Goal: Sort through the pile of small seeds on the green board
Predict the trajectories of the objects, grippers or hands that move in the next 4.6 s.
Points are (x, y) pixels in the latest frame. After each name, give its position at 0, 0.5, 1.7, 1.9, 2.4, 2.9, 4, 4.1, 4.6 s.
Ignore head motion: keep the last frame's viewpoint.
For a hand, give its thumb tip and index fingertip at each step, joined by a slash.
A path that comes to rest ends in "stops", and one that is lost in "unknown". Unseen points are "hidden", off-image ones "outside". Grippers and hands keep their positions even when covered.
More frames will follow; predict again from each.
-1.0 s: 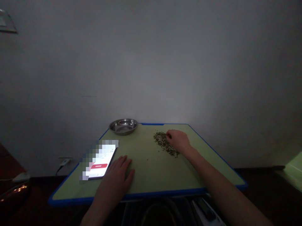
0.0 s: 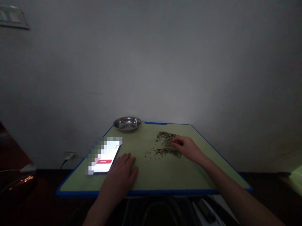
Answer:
clear plastic protractor: (170, 148) (174, 157) (161, 156) (158, 156) (157, 159) (154, 161) (164, 181) (166, 182) (162, 160)
right hand: (172, 144)/(171, 146) (174, 150)/(174, 153) (161, 149)/(160, 151) (157, 150)/(156, 151) (156, 153)/(155, 153) (153, 155)/(152, 155) (163, 173)/(162, 176) (163, 174)/(163, 177) (163, 152)/(164, 156)

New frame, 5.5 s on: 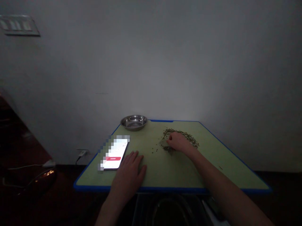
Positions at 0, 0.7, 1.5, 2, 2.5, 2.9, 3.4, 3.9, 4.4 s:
clear plastic protractor: (166, 143) (149, 150) (166, 172) (170, 177) (175, 171) (199, 161) (212, 153) (210, 159) (209, 160)
left hand: (143, 165)/(143, 156) (136, 165)/(136, 147) (135, 165)/(137, 149) (136, 165)/(137, 149) (137, 166)/(140, 152) (143, 161)/(143, 155) (150, 161)/(146, 153) stops
right hand: (169, 140)/(169, 143) (148, 145)/(149, 144) (161, 167)/(163, 166) (166, 171)/(168, 172) (175, 165)/(178, 168) (197, 157)/(201, 164) (214, 149)/(213, 152) (217, 154)/(213, 154) (212, 156)/(211, 159)

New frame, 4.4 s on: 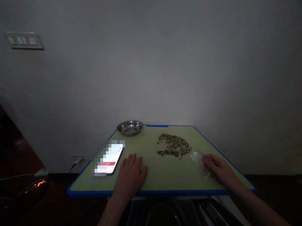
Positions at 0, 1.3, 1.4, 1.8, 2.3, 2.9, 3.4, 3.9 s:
clear plastic protractor: (200, 163) (175, 141) (174, 140) (174, 132) (177, 147) (190, 149) (184, 157) (174, 159)
right hand: (202, 159)/(203, 163) (176, 140)/(176, 142) (176, 139)/(177, 140) (178, 132)/(176, 133) (179, 148)/(178, 151) (190, 146)/(187, 147) (186, 153)/(185, 157) (176, 155)/(175, 159)

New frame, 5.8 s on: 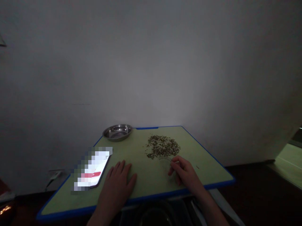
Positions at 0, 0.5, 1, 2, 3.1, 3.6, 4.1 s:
clear plastic protractor: (168, 166) (167, 167) (167, 167) (186, 155) (173, 144) stops
left hand: (133, 175)/(130, 165) (132, 175)/(130, 166) (133, 175)/(130, 166) (133, 176)/(130, 166) (121, 148)/(122, 143) (119, 138)/(117, 138) unknown
right hand: (170, 161)/(171, 166) (171, 163)/(170, 163) (170, 163)/(171, 167) (186, 151)/(186, 155) (173, 140)/(174, 144) stops

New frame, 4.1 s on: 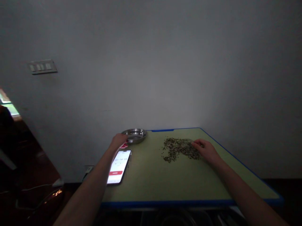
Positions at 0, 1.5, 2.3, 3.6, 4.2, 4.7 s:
clear plastic protractor: (191, 146) (192, 146) (187, 152) (181, 163) (182, 162) (179, 167)
right hand: (192, 143)/(193, 147) (194, 142)/(195, 146) (189, 151)/(186, 150) (184, 159)/(181, 156) (186, 158)/(183, 155) (183, 164)/(180, 163)

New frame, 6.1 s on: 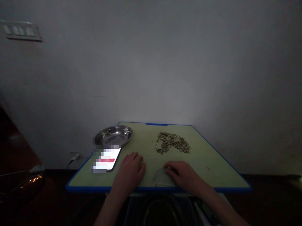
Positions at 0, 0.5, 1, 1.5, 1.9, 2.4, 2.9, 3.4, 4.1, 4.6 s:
clear plastic protractor: (164, 177) (166, 177) (161, 153) (175, 143) (168, 127) (161, 125) (153, 129) (148, 134) (151, 143) (152, 148)
pile of small seeds: (172, 143) (172, 143) (172, 143) (169, 139) (167, 137) stops
left hand: (143, 164)/(143, 160) (143, 164)/(144, 160) (143, 164)/(143, 159) (143, 164)/(143, 160) (144, 166)/(143, 159) (144, 171)/(143, 160) (144, 172)/(144, 161) (144, 172)/(143, 160) (144, 170)/(143, 160) (144, 168)/(142, 157)
right hand: (167, 171)/(163, 171) (168, 171)/(166, 171) (165, 150)/(166, 151) (176, 141)/(178, 142) (171, 127)/(171, 128) (163, 125)/(162, 126) (156, 129)/(154, 130) (153, 133)/(150, 134) (156, 141)/(154, 143) (158, 148)/(157, 150)

